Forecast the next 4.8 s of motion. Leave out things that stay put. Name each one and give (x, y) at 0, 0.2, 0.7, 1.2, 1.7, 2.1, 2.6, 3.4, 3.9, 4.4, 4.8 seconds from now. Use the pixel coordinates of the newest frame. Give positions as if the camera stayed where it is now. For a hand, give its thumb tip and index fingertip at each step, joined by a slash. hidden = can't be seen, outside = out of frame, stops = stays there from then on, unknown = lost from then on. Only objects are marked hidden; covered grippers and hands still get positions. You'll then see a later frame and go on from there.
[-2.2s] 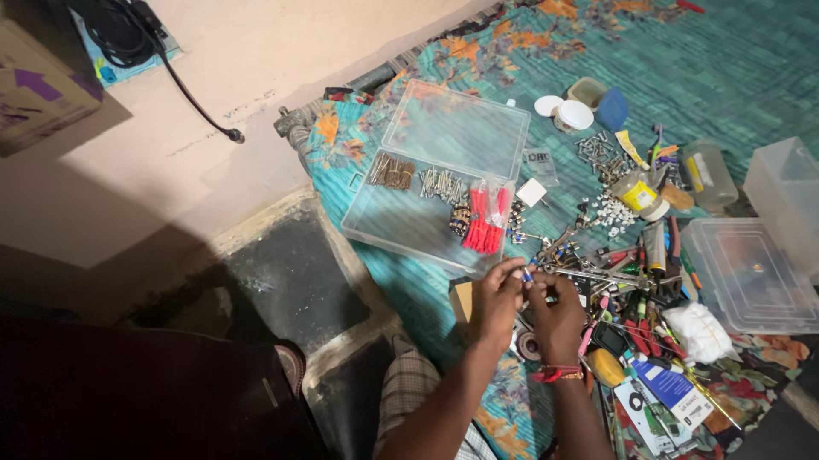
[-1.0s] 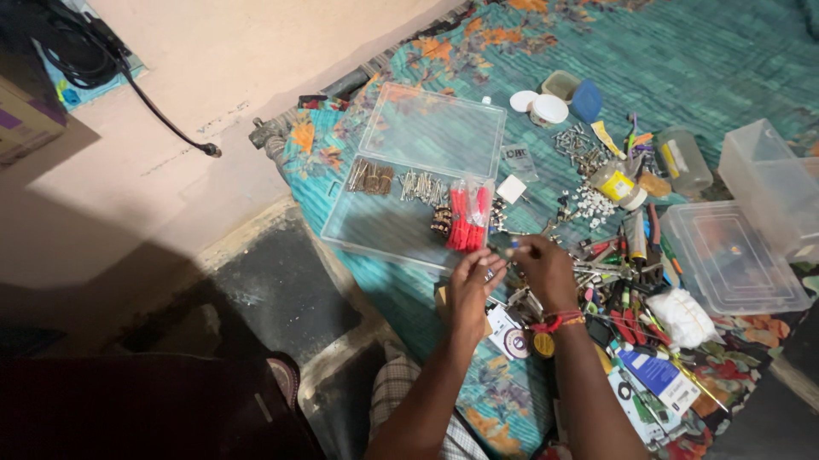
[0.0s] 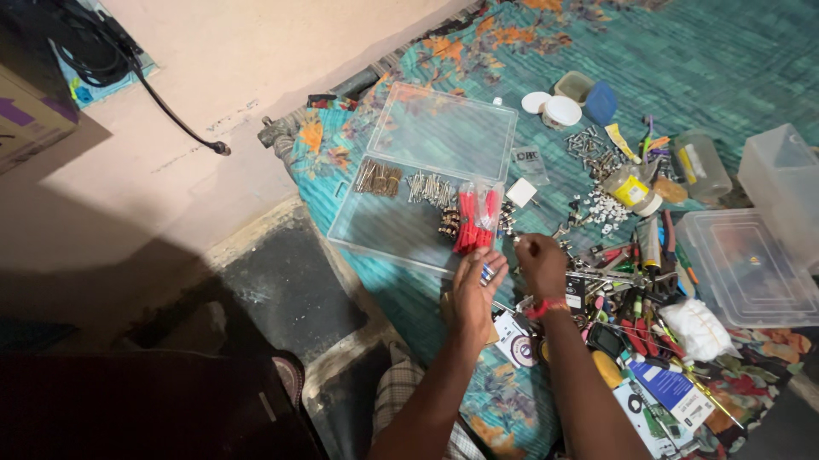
bunch of small blue and silver metal connectors: (486, 275) (493, 274) (497, 278) (489, 273) (503, 278) (505, 282) (508, 279) stops
left hand: (476, 256)/(486, 248) (483, 258)/(489, 250) (483, 261)/(500, 253) (474, 257)/(492, 248) (488, 260)/(506, 251) (499, 265)/(506, 254) (500, 263)/(507, 253) (502, 267)/(513, 257) (502, 261)/(510, 251) (509, 262)/(515, 251) (501, 264)/(509, 252)
right hand: (520, 243)/(525, 237) (512, 269)/(513, 261) (520, 268)/(518, 262) (498, 231)/(508, 228) (521, 277)/(524, 269) (532, 245)/(531, 243) (507, 225)/(507, 219) (529, 263)/(532, 260) (512, 217)/(508, 209) (517, 230)/(522, 232) (529, 262)/(530, 256)

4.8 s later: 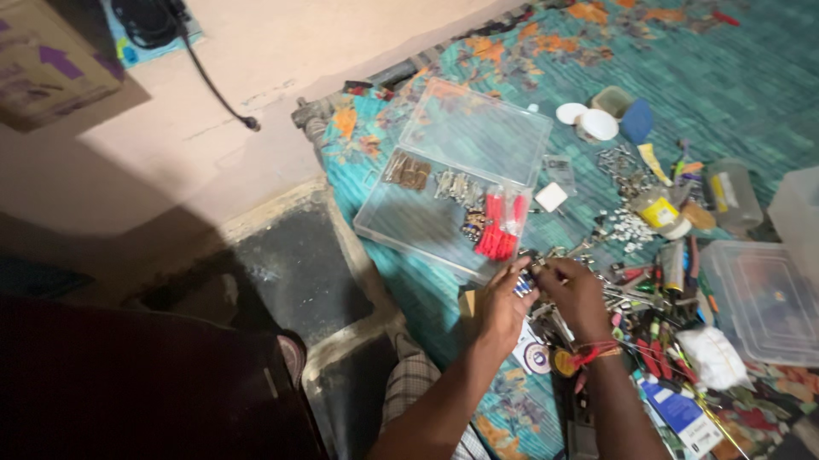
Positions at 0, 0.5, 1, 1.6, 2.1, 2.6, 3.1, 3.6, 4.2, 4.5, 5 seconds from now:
bunch of small blue and silver metal connectors: (523, 284) (530, 289) (529, 290) (515, 279) (540, 289) (569, 312) (564, 302) (573, 314) (591, 356) (567, 327) (556, 319)
left hand: (513, 270)/(522, 259) (521, 274)/(533, 263) (523, 274)/(535, 264) (504, 267)/(517, 256) (528, 277)/(543, 268) (562, 297)/(571, 289) (565, 295)/(571, 284) (570, 295)/(581, 294) (600, 336)/(612, 337) (571, 309)/(575, 308) (556, 299)/(561, 297)
right hand: (541, 271)/(543, 265) (548, 287)/(550, 274) (536, 285)/(544, 270) (527, 225)/(525, 216) (561, 276)/(565, 269) (600, 302)/(602, 297) (589, 240)/(588, 227) (616, 296)/(625, 263) (617, 365)/(635, 321) (596, 266)/(598, 256) (577, 260)/(582, 257)

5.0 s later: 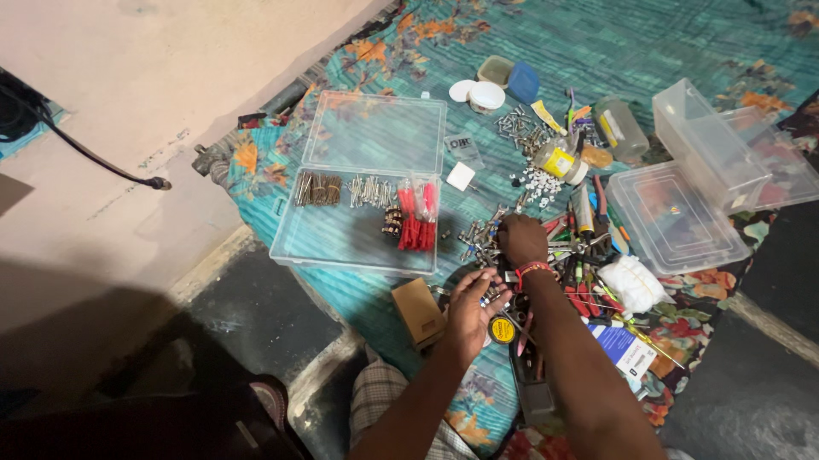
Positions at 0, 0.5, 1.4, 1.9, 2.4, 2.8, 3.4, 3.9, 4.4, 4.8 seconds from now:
bunch of small blue and silver metal connectors: (490, 295) (491, 291) (475, 284) (473, 285) (478, 287) (479, 291) (481, 290) (474, 283) (474, 286) (475, 292)
left hand: (485, 276)/(491, 273) (484, 271)/(499, 265) (459, 268)/(473, 263) (456, 267)/(472, 262) (464, 267)/(480, 264) (469, 269)/(483, 263) (476, 269)/(482, 269) (464, 267)/(471, 261) (460, 264)/(482, 264) (467, 267)/(487, 265)
right hand: (502, 232)/(506, 227) (502, 285)/(511, 280) (495, 239)/(500, 235) (499, 240)/(512, 243) (516, 242)/(523, 246) (484, 278)/(487, 273) (538, 260)/(538, 257) (542, 227)/(540, 226) (528, 252)/(524, 247) (475, 293)/(476, 276)

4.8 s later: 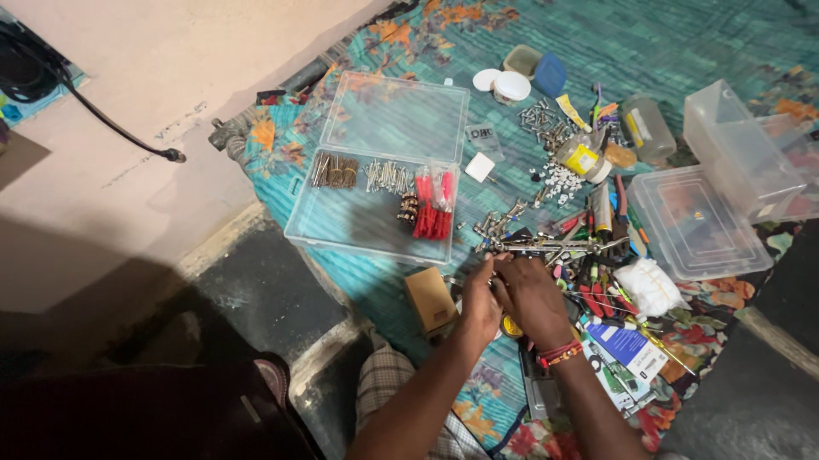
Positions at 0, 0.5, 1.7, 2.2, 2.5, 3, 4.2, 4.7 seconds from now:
bunch of small blue and silver metal connectors: (493, 282) (497, 278) (517, 301) (511, 294) (506, 290) (502, 291) (512, 299) (515, 307)
left hand: (486, 257)/(506, 256) (486, 255)/(500, 256) (514, 280)/(521, 279) (507, 276)/(516, 279) (496, 267)/(512, 272) (490, 266)/(510, 271) (512, 280)/(515, 277) (518, 294)/(517, 290)
right hand: (494, 283)/(496, 266) (546, 233)/(547, 228) (529, 291)/(531, 284) (506, 238)/(504, 236) (524, 239)/(528, 232) (553, 263)/(553, 258) (531, 284)/(531, 276) (496, 251)/(491, 250)

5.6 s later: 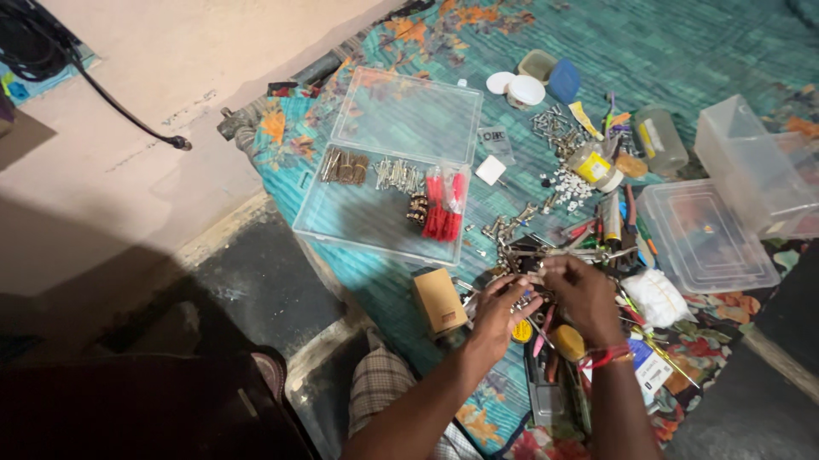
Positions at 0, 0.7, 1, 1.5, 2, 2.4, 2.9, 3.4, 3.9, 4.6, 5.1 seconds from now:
bunch of small blue and silver metal connectors: (521, 302) (542, 330) (555, 353) (558, 384) (566, 390) (568, 382) (570, 372) (565, 379) (565, 382) stops
left hand: (524, 284)/(523, 279) (553, 311)/(552, 305) (558, 334)/(560, 326) (559, 364)/(556, 355) (569, 363)/(563, 353) (566, 359)/(560, 350) (568, 352)/(560, 339) (569, 362)/(562, 332) (568, 364)/(569, 331) (574, 373)/(568, 343) (572, 371)/(566, 340)
right hand: (548, 273)/(549, 268) (558, 317)/(560, 308) (573, 347)/(573, 336) (581, 386)/(583, 365) (571, 400)/(580, 380) (561, 395)/(571, 377) (581, 399)/(591, 371) (552, 400)/(554, 332) (550, 402)/(557, 338) stops

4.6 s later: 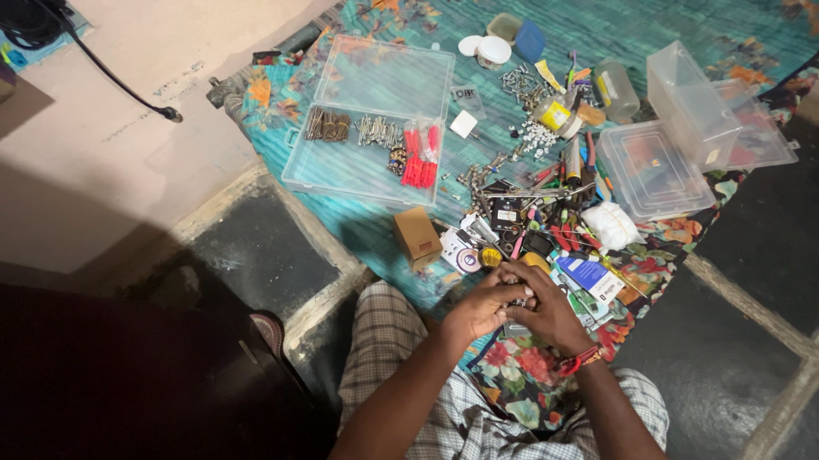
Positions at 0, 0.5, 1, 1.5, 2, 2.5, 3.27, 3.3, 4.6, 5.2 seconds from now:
bunch of small blue and silver metal connectors: (521, 302) (518, 301) (518, 303) (516, 300) (516, 300) (521, 307) (493, 270) (493, 270) (581, 302) (619, 318)
left hand: (526, 291)/(523, 270) (525, 291)/(522, 269) (528, 292)/(526, 276) (524, 289)/(523, 268) (519, 287)/(516, 263) (523, 296)/(521, 268) (506, 275)/(499, 249) (504, 274)/(497, 248) (591, 290)/(600, 283) (632, 306)/(632, 311)
right hand: (504, 314)/(506, 264) (506, 314)/(507, 262) (513, 312)/(511, 261) (515, 313)/(518, 260) (505, 312)/(514, 260) (508, 311)/(518, 262) (533, 232)/(536, 223) (532, 227)/(535, 219) (629, 281)/(623, 282) (662, 323)/(645, 308)

